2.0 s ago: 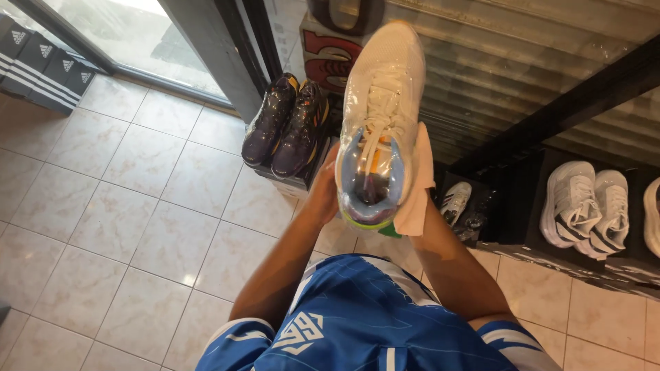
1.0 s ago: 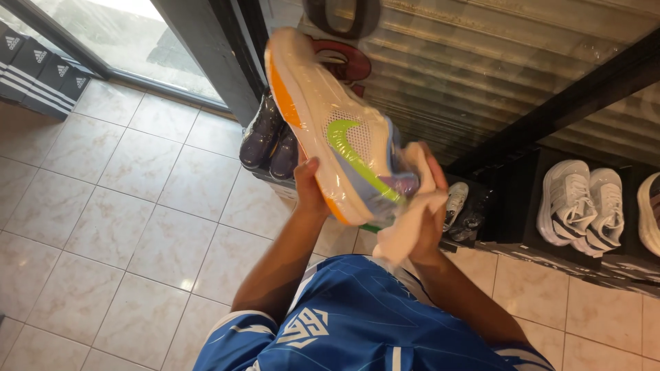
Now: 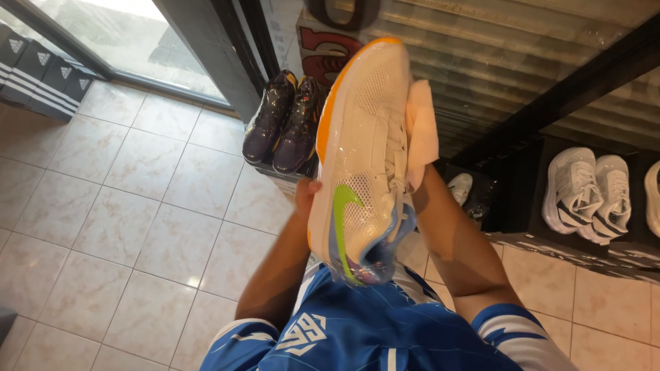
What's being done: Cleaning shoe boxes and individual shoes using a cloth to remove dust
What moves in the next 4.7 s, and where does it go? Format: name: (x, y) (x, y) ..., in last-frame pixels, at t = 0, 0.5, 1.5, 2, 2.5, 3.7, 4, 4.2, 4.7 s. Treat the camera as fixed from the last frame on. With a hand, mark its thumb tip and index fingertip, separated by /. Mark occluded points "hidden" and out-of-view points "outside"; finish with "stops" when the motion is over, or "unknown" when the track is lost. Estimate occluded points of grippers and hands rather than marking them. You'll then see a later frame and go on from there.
white sneaker with orange sole and green swoosh: (363, 160) (388, 149) (258, 230) (240, 183) (327, 140) (328, 118) (324, 115) (321, 100) (321, 100)
pale peach cleaning cloth: (421, 132) (439, 141) (267, 232) (343, 197) (345, 190) (334, 145) (330, 137) (336, 139) (329, 148)
purple sneaker with yellow sole: (298, 126) (298, 126) (298, 126) (298, 126) (298, 126) (298, 126) (298, 126) (298, 126) (248, 49)
left hand: (339, 188)/(352, 141) (339, 158)/(342, 131) (291, 264)/(279, 205) (251, 211)/(251, 161) (337, 148)/(310, 119) (325, 118)/(312, 116) (318, 114)/(311, 113) (320, 120)/(315, 113) (291, 116)/(266, 98)
right hand: (395, 72)/(397, 37) (442, 106)/(454, 105) (253, 219)/(226, 179) (339, 214)/(333, 206) (348, 175)/(353, 171) (335, 134)/(335, 135) (333, 126)/(332, 128) (338, 128)/(343, 128) (341, 133)/(337, 134)

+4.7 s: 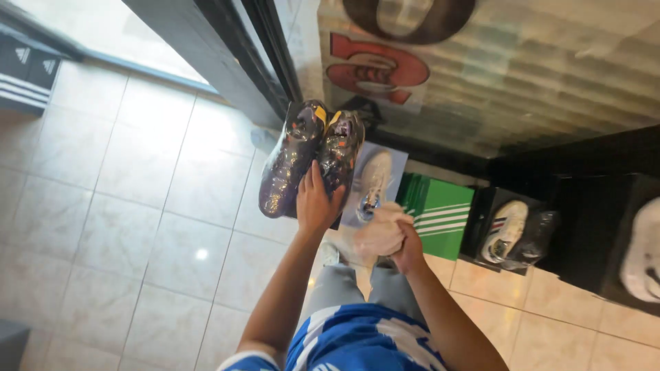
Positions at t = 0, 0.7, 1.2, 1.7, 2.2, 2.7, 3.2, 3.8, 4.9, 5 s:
pale peach cleaning cloth: (379, 232) (431, 249) (509, 270) (576, 232) (618, 299) outside outside (633, 308) (548, 282) (474, 350)
purple sneaker with yellow sole: (338, 160) (382, 197) (424, 172) (463, 124) (470, 153) (454, 150) (517, 278) (503, 194) (399, 200) (359, 167)
left hand: (343, 188)/(316, 162) (394, 231)/(365, 187) (413, 166)/(437, 172) (485, 155)/(495, 153) (494, 222)/(505, 172) (475, 286)/(444, 207) outside/(529, 303) (482, 309)/(506, 245) (398, 261)/(408, 224) (347, 222)/(384, 204)
right hand: (399, 217)/(393, 215) (447, 252)/(463, 233) (499, 298)/(490, 255) (526, 237)/(541, 220) (581, 307)/(651, 276) outside outside (598, 315)/(604, 295) (516, 316)/(560, 288) outside/(475, 341)

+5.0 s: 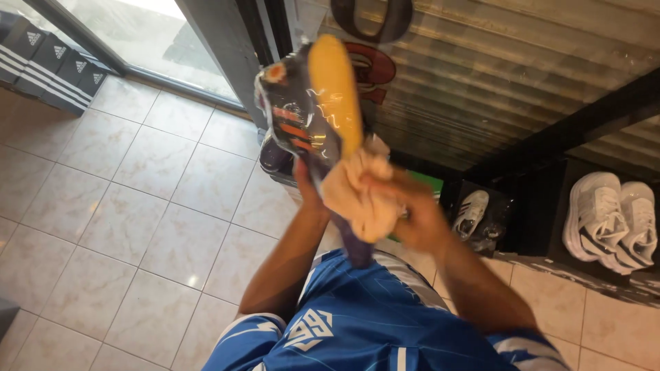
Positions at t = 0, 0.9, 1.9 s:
pale peach cleaning cloth: (361, 193) (378, 147) (317, 201)
purple sneaker with yellow sole: (322, 139) (346, 170) (306, 165)
left hand: (299, 159)/(328, 146) (301, 141)/(339, 127) (318, 171)/(292, 145)
right hand: (360, 220)/(359, 184) (376, 161)/(369, 141) (321, 201)/(322, 188)

